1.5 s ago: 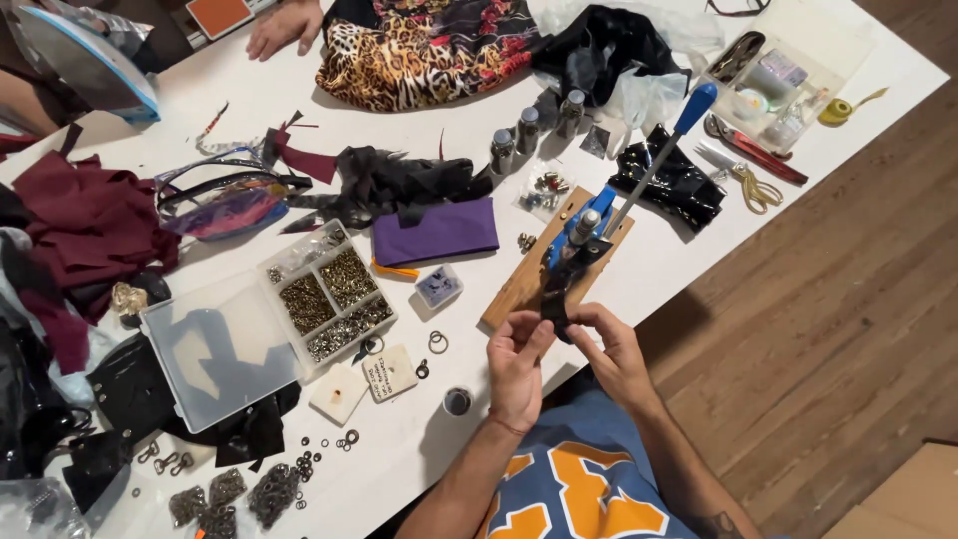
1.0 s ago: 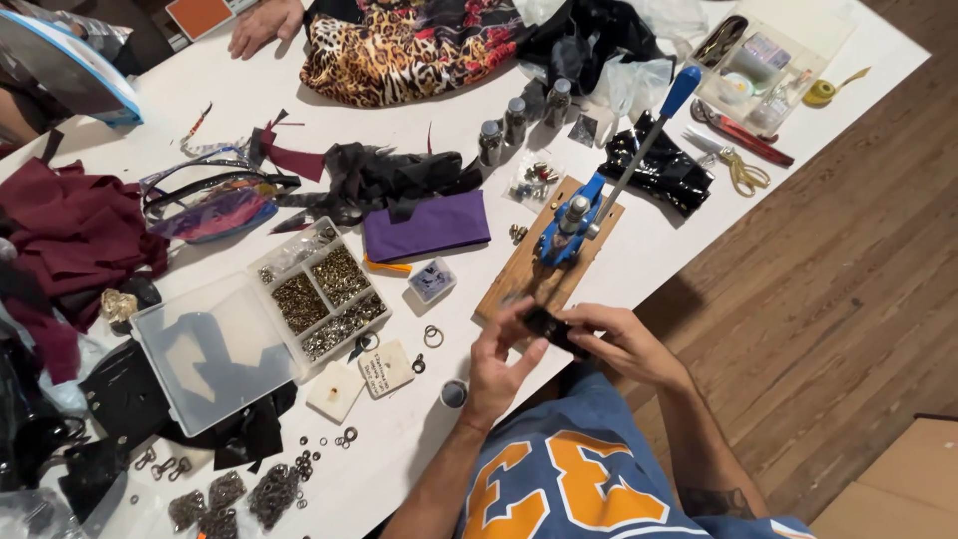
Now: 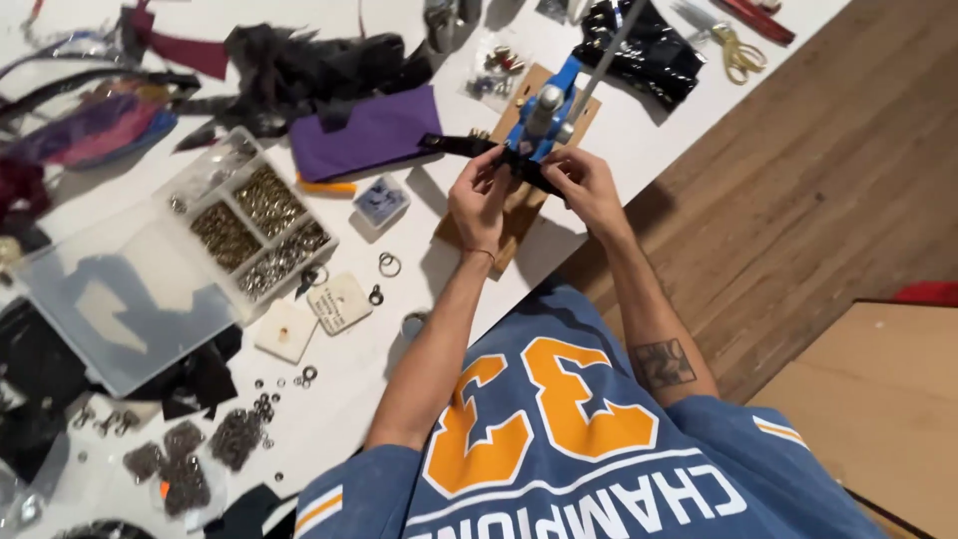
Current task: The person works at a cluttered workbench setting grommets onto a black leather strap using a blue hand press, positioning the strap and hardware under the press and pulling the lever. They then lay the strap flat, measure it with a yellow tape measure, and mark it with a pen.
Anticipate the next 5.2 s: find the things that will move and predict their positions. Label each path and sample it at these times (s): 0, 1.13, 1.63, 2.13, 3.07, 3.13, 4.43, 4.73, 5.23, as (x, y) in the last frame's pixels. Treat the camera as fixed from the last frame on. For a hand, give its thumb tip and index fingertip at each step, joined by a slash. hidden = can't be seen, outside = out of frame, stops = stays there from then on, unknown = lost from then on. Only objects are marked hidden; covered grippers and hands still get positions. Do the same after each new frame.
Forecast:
black leather strap with brass ring: (516, 162) (530, 164) (527, 166) (530, 166) (521, 161) (527, 166) (533, 196) (534, 201) (528, 233)
blue-handled lever of the hand press: (614, 48) (614, 48) (614, 48) (626, 31) (537, 189) (513, 227) (677, 100) stops
left hand: (511, 168)/(504, 148) (519, 167)/(515, 152) (522, 170)/(514, 150) (523, 168)/(516, 148) (517, 165)/(513, 154) (520, 169)/(513, 156) (523, 181)/(514, 170) (521, 193)/(507, 183) (528, 238)/(514, 217)
right hand: (551, 170)/(550, 173) (549, 161)/(541, 156) (610, 81)/(601, 83) outside (522, 163)/(520, 203) (502, 209)/(513, 239) (631, 147)/(647, 114) (575, 197)/(576, 176) (555, 244)/(554, 232)

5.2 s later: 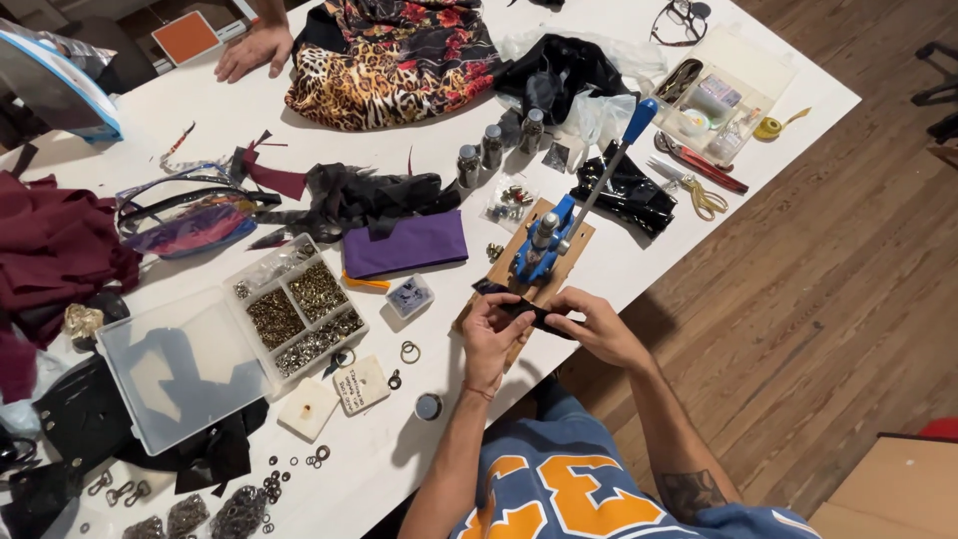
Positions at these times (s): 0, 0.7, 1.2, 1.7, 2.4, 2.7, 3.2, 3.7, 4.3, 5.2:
black leather strap with brass ring: (527, 311) (528, 321) (537, 329) (548, 354) (545, 343) (528, 341) (504, 340) (500, 344) (542, 365) (568, 392)
left hand: (527, 315)/(516, 299) (537, 326)/(518, 319) (541, 342)/(525, 322) (559, 366)/(555, 334) (558, 370)/(561, 340) (543, 362)/(539, 334) (519, 361)/(507, 330) (500, 368)/(490, 343) (525, 376)/(523, 372) (556, 416)/(537, 371)
right hand: (550, 318)/(549, 311) (553, 333)/(550, 321) (557, 347)/(556, 337) (560, 368)/(553, 347) (582, 331)/(586, 306) (572, 337)/(575, 317) (558, 326)/(558, 311) (536, 331)/(528, 327) (583, 374)/(581, 372) (599, 384)/(601, 382)

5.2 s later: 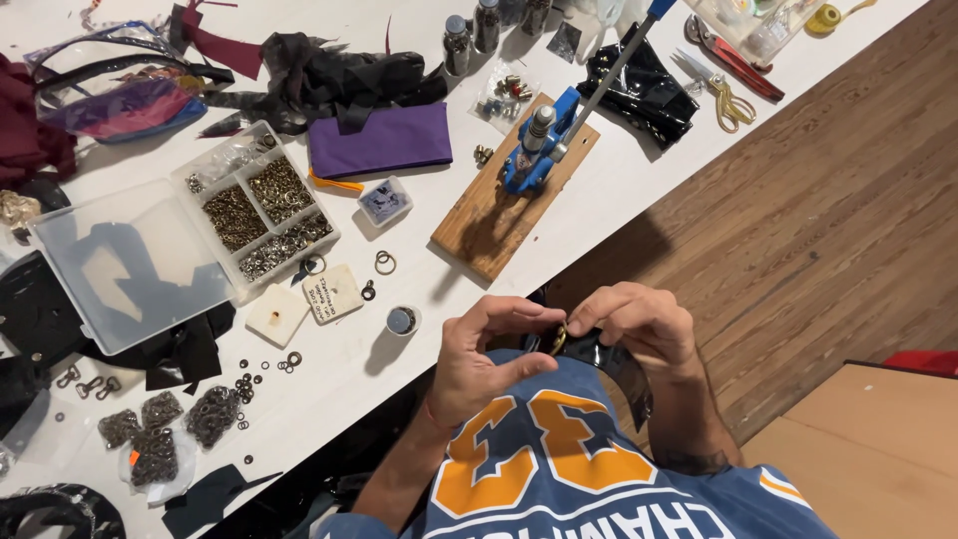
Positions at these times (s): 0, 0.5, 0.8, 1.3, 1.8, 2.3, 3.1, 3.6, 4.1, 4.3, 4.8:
black leather strap with brass ring: (569, 341) (551, 332) (577, 312) (611, 294) (566, 237) (534, 221) (528, 179) (530, 179) (534, 183) stops
blue-handled lever of the hand press: (618, 67) (618, 67) (618, 67) (618, 67) (618, 67) (618, 67) (618, 67) (618, 67) (618, 67) (633, 47) (581, 75)
left hand: (552, 368)/(537, 314) (536, 351)/(536, 299) (568, 366)/(549, 291) (560, 340)/(560, 298) (531, 273)/(517, 243) (524, 246)/(524, 223) (520, 177)/(520, 183) (520, 173)/(519, 186) (520, 168)/(515, 193) stops
right hand: (605, 336)/(607, 334) (599, 340)/(593, 333) (637, 311)/(631, 294) (682, 265)/(682, 266) (583, 234)/(590, 220) (536, 225)/(539, 212) (544, 183)/(544, 178) (547, 178)/(547, 178) (629, 93)/(619, 92) outside outside/(605, 65)

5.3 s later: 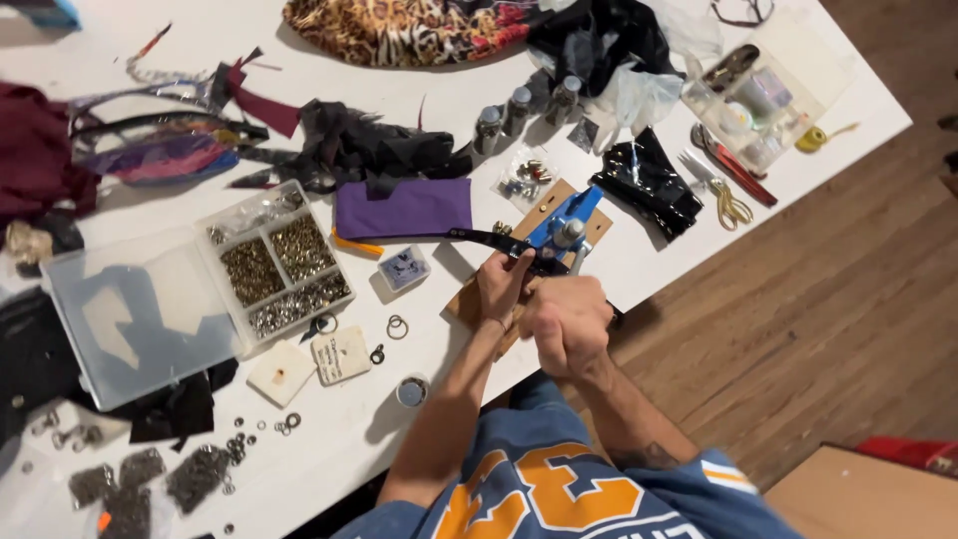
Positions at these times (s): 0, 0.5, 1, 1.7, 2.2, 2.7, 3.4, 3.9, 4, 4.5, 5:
black leather strap with brass ring: (539, 260) (543, 256) (543, 254) (543, 247) (548, 255) (546, 254) (548, 257) (539, 267) (541, 281) (541, 326) (581, 386)
blue-handled lever of the hand press: (572, 295) (646, 161) (647, 156) (647, 156) (650, 157) (606, 235) (656, 179) (655, 156) stops
left hand: (531, 245)/(523, 265) (532, 243)/(525, 262) (531, 247)/(527, 264) (529, 243)/(528, 250) (533, 240)/(528, 253) (533, 238)/(527, 251) (533, 246)/(526, 258) (520, 257)/(522, 266) (518, 269)/(519, 276) (552, 335)/(544, 325) (624, 398)/(626, 390)
right hand: (539, 295)/(532, 321) (696, 88)/(713, 68) (562, 256)/(558, 246) (556, 243)/(557, 238) (758, 76)/(707, 75) (642, 194)/(608, 238) (701, 141)/(702, 125) (645, 226)/(652, 209) (608, 259)/(608, 247) (574, 368)/(576, 365) (662, 365)/(666, 350)

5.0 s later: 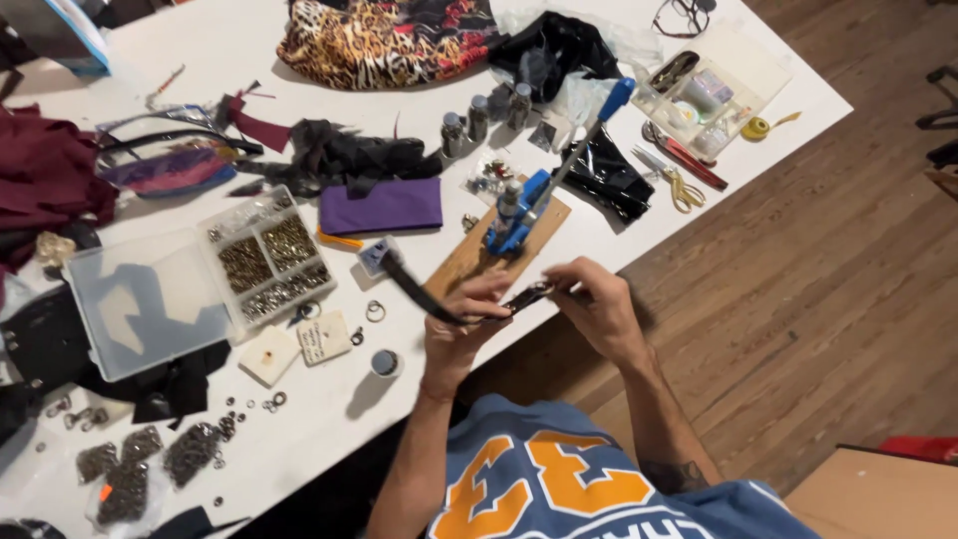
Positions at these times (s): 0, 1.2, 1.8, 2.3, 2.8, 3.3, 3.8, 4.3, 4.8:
black leather strap with brass ring: (476, 316) (637, 301) (614, 307) (556, 330) (501, 338) stops
small metal press die: (469, 222) (469, 222) (469, 222) (469, 222) (469, 222) (469, 222) (469, 222) (475, 254) (465, 246)
left hand: (506, 317)/(502, 306) (644, 321)/(607, 260) (633, 329)/(610, 279) (519, 338)/(514, 311) (454, 377)/(442, 372) (408, 357)/(397, 365) (464, 258)/(456, 252) (465, 255)/(474, 238) (470, 254)/(466, 238)
right hand: (549, 297)/(548, 280) (655, 318)/(675, 288) (643, 331)/(662, 273) (669, 327)/(652, 294) (564, 303)/(543, 287) (495, 255)/(501, 241) (520, 239)/(513, 238) (513, 260)/(515, 251) (517, 269)/(516, 261)

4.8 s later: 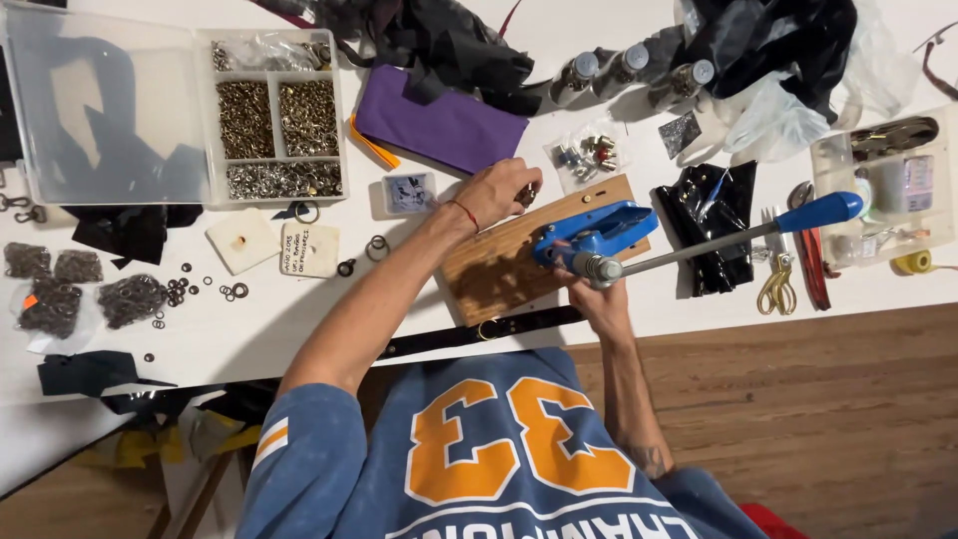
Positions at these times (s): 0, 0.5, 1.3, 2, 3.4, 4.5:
small metal press die: (527, 193) (530, 202) (524, 189) (519, 175) hidden hidden
left hand: (526, 212)/(535, 191) (522, 194)/(545, 195) (522, 193)/(530, 192) (532, 194)/(537, 181) (595, 249)/(600, 212) (550, 257)/(530, 228)
right hand: (564, 274)/(570, 265) (550, 265)/(553, 251) (546, 260)/(549, 250) (552, 249)/(559, 237) (603, 134)/(599, 125) (617, 149)/(599, 131)

